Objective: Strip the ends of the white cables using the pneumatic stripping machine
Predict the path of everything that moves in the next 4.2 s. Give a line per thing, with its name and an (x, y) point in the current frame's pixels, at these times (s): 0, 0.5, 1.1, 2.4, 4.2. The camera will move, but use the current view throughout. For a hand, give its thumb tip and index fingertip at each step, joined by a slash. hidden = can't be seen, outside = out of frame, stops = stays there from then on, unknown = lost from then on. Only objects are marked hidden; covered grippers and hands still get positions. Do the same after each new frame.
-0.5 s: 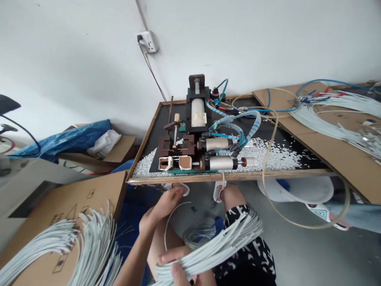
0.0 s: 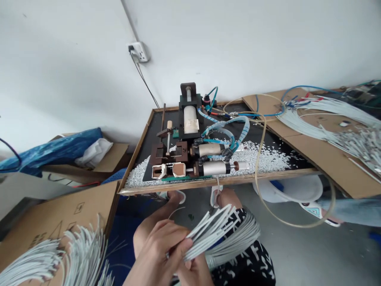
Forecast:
bundle of white cables: (210, 241) (217, 237) (221, 234) (212, 240) (224, 230)
left hand: (192, 240)/(189, 264) (164, 200)/(168, 206) (168, 194)/(168, 201) (187, 242)/(195, 235) (169, 195)/(175, 206)
right hand: (172, 252)/(167, 244) (205, 206)/(198, 213) (220, 190)/(212, 190) (176, 253)/(175, 246) (200, 206)/(200, 213)

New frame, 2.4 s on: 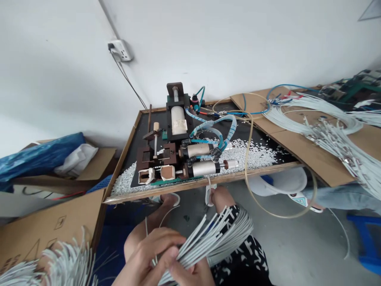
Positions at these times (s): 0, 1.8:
bundle of white cables: (204, 244) (217, 231)
left hand: (177, 249)/(186, 242) (157, 202)/(164, 212)
right hand: (165, 263)/(165, 255) (191, 209)/(192, 216)

